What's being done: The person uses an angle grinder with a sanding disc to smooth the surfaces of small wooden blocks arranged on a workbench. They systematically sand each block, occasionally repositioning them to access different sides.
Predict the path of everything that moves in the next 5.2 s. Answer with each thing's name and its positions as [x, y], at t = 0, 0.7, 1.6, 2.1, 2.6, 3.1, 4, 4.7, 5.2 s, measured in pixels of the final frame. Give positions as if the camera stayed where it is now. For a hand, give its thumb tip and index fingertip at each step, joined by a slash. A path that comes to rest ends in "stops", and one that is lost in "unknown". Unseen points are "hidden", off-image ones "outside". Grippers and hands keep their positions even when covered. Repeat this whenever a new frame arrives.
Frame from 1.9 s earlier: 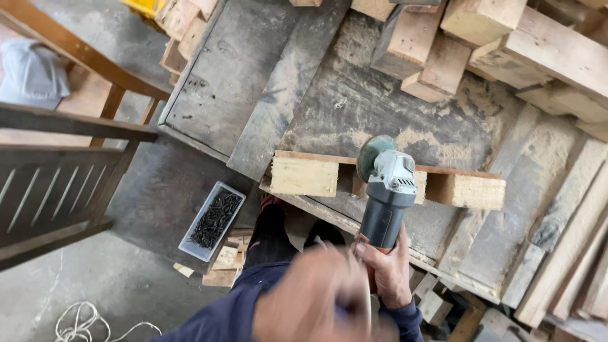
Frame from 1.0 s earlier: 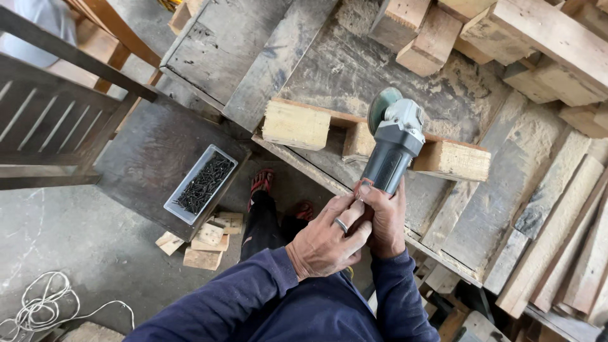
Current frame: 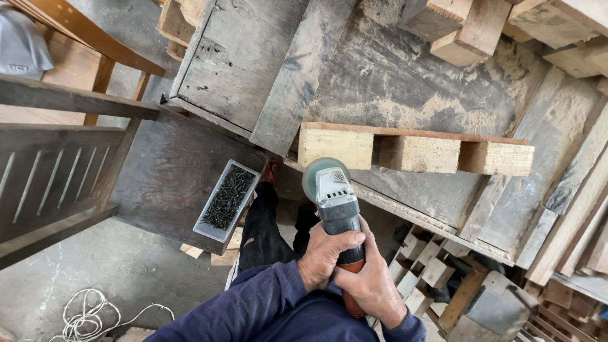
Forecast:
angle grinder with green sanding disc: [340, 219] [334, 217] [335, 202] [338, 202] [355, 186] [371, 198] [388, 202] [357, 197] [377, 202]
left hand: [359, 235]/[356, 223] [353, 234]/[353, 226] [355, 215]/[356, 209] [360, 212]/[361, 205] [378, 203]/[378, 197] [393, 206]/[390, 199] [412, 213]/[407, 206] [379, 210]/[380, 205] [398, 214]/[398, 208]
right hand: [333, 267]/[357, 212] [330, 267]/[356, 211] [332, 252]/[355, 194] [340, 247]/[358, 192] [362, 242]/[377, 186] [371, 242]/[387, 185] [387, 247]/[397, 202] [365, 249]/[380, 190] [379, 250]/[399, 190]

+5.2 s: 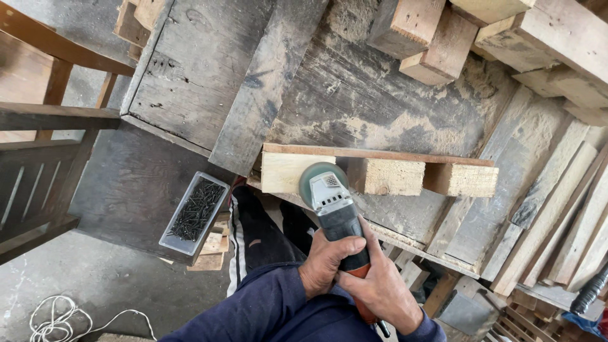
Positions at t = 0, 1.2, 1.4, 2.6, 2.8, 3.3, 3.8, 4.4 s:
angle grinder with green sanding disc: [339, 224] [330, 243] [341, 243] [343, 244] [362, 243] [302, 226] [334, 230] [361, 233]
left hand: [357, 240]/[360, 230] [348, 262]/[348, 247] [360, 264]/[360, 250] [361, 265]/[361, 251] [380, 264]/[379, 252] [322, 242]/[328, 234] [353, 249]/[355, 238] [381, 254]/[379, 243]
right hand: [339, 274]/[363, 211] [323, 288]/[351, 230] [333, 288]/[362, 233] [336, 288]/[362, 235] [348, 288]/[380, 240] [306, 279]/[331, 210] [327, 278]/[361, 218] [352, 279]/[383, 226]

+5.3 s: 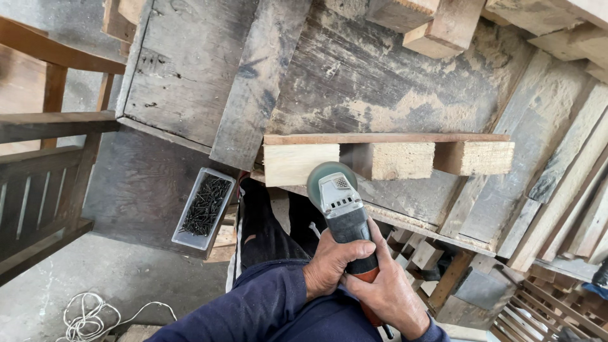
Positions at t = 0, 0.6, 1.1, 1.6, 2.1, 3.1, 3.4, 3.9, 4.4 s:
angle grinder with green sanding disc: [348, 227] [356, 219] [302, 205] [354, 198] [348, 208] [415, 225] [436, 219] [397, 228] [431, 230]
left hand: [369, 245]/[369, 233] [378, 241]/[378, 229] [324, 221]/[329, 210] [373, 217]/[374, 208] [366, 229]/[369, 221] [439, 243]/[433, 230] [460, 238]/[453, 229] [424, 244]/[417, 232] [458, 248]/[452, 236]
right hand: [344, 275]/[373, 214] [352, 271]/[380, 218] [314, 260]/[332, 189] [347, 249]/[380, 190] [338, 260]/[373, 205] [413, 268]/[434, 215] [431, 261]/[451, 211] [404, 274]/[416, 213] [424, 268]/[445, 223]

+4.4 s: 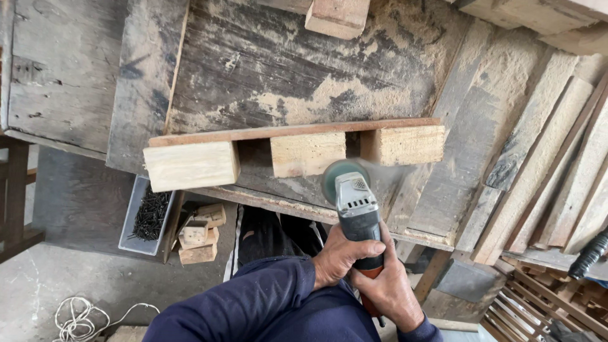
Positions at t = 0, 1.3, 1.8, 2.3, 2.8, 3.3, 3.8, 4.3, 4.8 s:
angle grinder with green sanding disc: [359, 227] [351, 202] [354, 206] [356, 207] [342, 207] [348, 204] [349, 213] [360, 200] [314, 206]
left hand: [378, 246]/[379, 232] [373, 220]/[371, 211] [376, 226]/[374, 217] [378, 230]/[375, 221] [364, 225]/[363, 216] [369, 226]/[367, 216] [373, 229]/[371, 219] [382, 223]/[380, 215] [334, 222]/[337, 211]
right hand: [351, 268]/[382, 218] [355, 258]/[375, 198] [344, 255]/[375, 206] [345, 259]/[374, 215] [336, 258]/[366, 200] [340, 258]/[370, 206] [341, 261]/[372, 209] [351, 253]/[384, 199] [322, 260]/[339, 188]

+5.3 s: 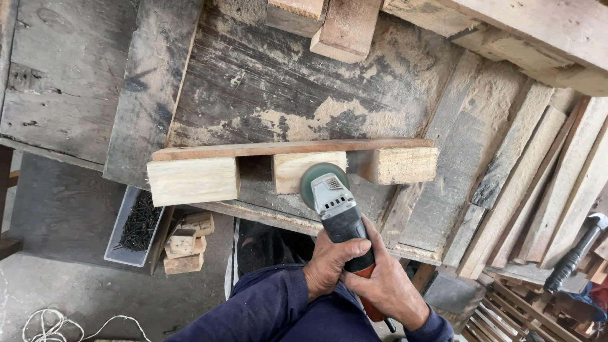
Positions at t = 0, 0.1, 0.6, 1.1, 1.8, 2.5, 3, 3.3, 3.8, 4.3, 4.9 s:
angle grinder with green sanding disc: [343, 226] [348, 226] [350, 224] [329, 226] [327, 229] [324, 214] [352, 213] [364, 208] [315, 216] [353, 212] [368, 202]
left hand: [364, 244]/[364, 232] [370, 244]/[370, 235] [372, 245]/[369, 232] [352, 244]/[352, 232] [348, 248]/[349, 235] [345, 230]/[346, 222] [374, 231]/[373, 220] [384, 228]/[382, 218] [337, 232]/[338, 221] [375, 230]/[373, 221] [391, 220]/[388, 213]
right hand: [344, 276]/[365, 213] [347, 275]/[370, 214] [349, 275]/[372, 211] [336, 278]/[352, 210] [331, 281]/[350, 213] [327, 265]/[347, 199] [351, 263]/[374, 204] [355, 257]/[386, 203] [322, 268]/[338, 200] [352, 262]/[374, 202] [367, 254]/[391, 197]

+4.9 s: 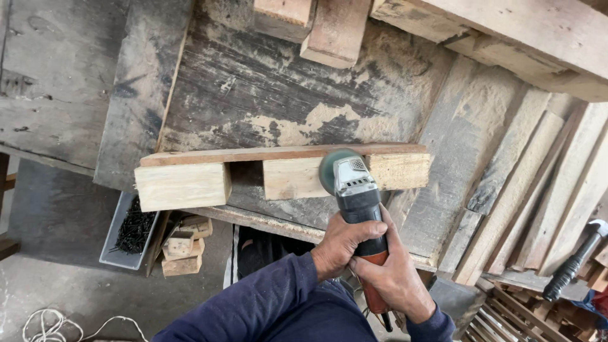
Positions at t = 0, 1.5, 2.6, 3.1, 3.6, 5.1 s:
angle grinder with green sanding disc: [359, 208] [324, 222] [349, 221] [332, 238] [303, 247] [337, 224]
left hand: [381, 227]/[379, 219] [345, 243]/[347, 231] [371, 240]/[367, 227] [353, 257]/[352, 245] [325, 263]/[323, 247] [354, 246]/[356, 235]
right hand: [357, 260]/[383, 203] [327, 277]/[348, 215] [343, 273]/[367, 214] [331, 287]/[354, 225] [314, 296]/[324, 227] [324, 271]/[360, 219]

